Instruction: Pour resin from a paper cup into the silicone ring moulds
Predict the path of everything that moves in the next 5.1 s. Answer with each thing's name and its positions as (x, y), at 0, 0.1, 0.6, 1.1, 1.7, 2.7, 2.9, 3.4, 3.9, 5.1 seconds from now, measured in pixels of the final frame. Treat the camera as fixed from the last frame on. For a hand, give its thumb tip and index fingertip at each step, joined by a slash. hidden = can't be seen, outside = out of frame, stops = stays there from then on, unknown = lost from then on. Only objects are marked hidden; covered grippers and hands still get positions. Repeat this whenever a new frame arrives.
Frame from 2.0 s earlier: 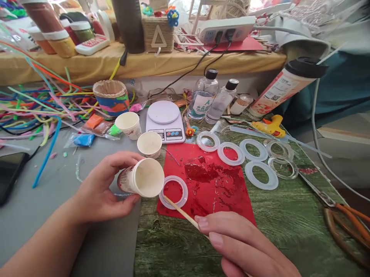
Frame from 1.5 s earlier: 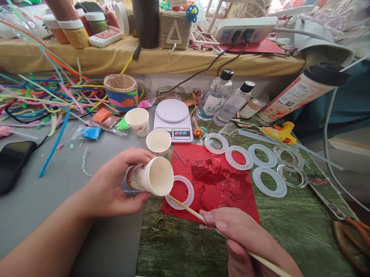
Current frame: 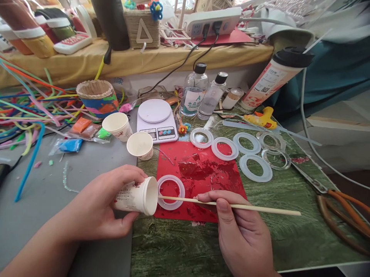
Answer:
long wooden stick: (230, 205) (231, 207) (231, 207) (231, 207) (231, 208) (234, 213) (240, 222) (232, 245) (241, 249) (276, 236)
right hand: (218, 197)/(205, 195) (217, 197)/(205, 196) (217, 198)/(205, 197) (218, 199)/(206, 198) (216, 199)/(207, 197) (214, 203)/(205, 202) (212, 213)/(207, 207) (201, 245)/(196, 225) (213, 249)/(207, 226) (232, 225)/(233, 211)

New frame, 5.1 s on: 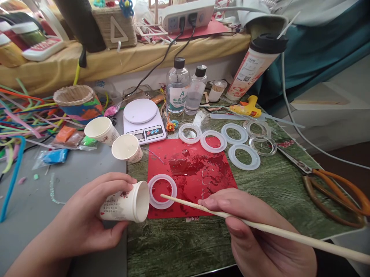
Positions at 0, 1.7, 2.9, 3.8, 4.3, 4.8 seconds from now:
white printed paper cup: (127, 202) (133, 185) (135, 182) (136, 183) (136, 182) (131, 179)
long wooden stick: (254, 225) (228, 236) (244, 234) (243, 234) (242, 234) (249, 232)
left hand: (121, 205)/(133, 191) (125, 191)/(132, 176) (126, 189)/(136, 173) (129, 189)/(143, 174) (128, 190)/(141, 175) (124, 187)/(128, 169)
right hand: (216, 218)/(213, 205) (208, 244)/(199, 224) (211, 229)/(206, 218) (208, 230)/(205, 217) (207, 231)/(204, 218) (212, 225)/(210, 213)

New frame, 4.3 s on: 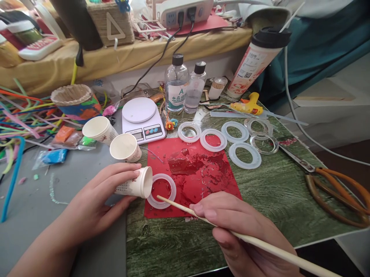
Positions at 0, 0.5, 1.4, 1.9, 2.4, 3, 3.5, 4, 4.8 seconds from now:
white printed paper cup: (134, 182) (130, 179) (109, 174) (131, 188) (135, 192) (137, 198) (140, 198) (138, 195) (125, 180)
long wooden stick: (240, 236) (248, 234) (317, 256) (255, 223) hidden (211, 265) outside (211, 261) (239, 246)
left hand: (126, 190)/(140, 175) (122, 187)/(126, 169) (120, 186)/(104, 156) (125, 195)/(121, 168) (126, 200)/(128, 174) (129, 203)/(129, 179) (131, 206)/(130, 177) (130, 204)/(129, 175) (132, 187)/(120, 160)
right hand: (205, 232)/(202, 219) (211, 226)/(207, 214) (243, 219)/(235, 215) (237, 211)/(223, 200) unknown

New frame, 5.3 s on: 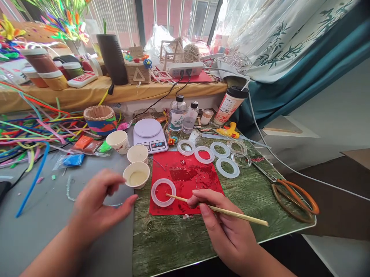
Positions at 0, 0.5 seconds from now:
left hand: (133, 189)/(130, 183) (147, 211)/(145, 220)

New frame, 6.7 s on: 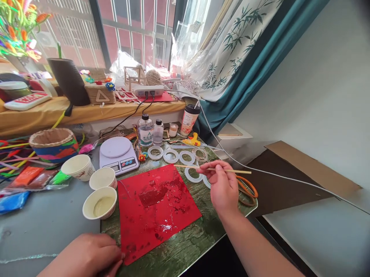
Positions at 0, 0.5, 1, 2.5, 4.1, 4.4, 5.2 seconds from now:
white printed paper cup: (101, 205) (101, 205) (101, 205) (101, 205) (98, 201) (102, 210) (106, 213)
long wooden stick: (213, 169) (200, 192) hidden hidden (189, 192) (187, 198) hidden
left hand: (118, 252)/(113, 272) (74, 221)/(81, 226) (79, 212)/(84, 212) (88, 202)/(81, 189) (97, 208)/(85, 195) (101, 218)/(84, 202) (108, 223)/(91, 204)
right hand: (217, 164)/(210, 167) (213, 185)/(206, 189) unknown

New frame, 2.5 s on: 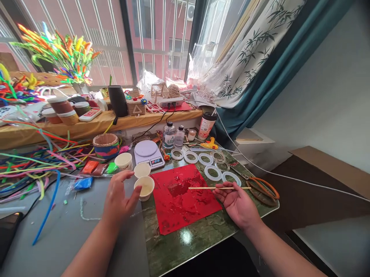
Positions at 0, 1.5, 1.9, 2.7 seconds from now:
white printed paper cup: (145, 189) (137, 188) (141, 194) (143, 198)
left hand: (137, 184)/(132, 174) (138, 192)/(129, 182) (142, 199)/(130, 186) (147, 204)/(134, 189)

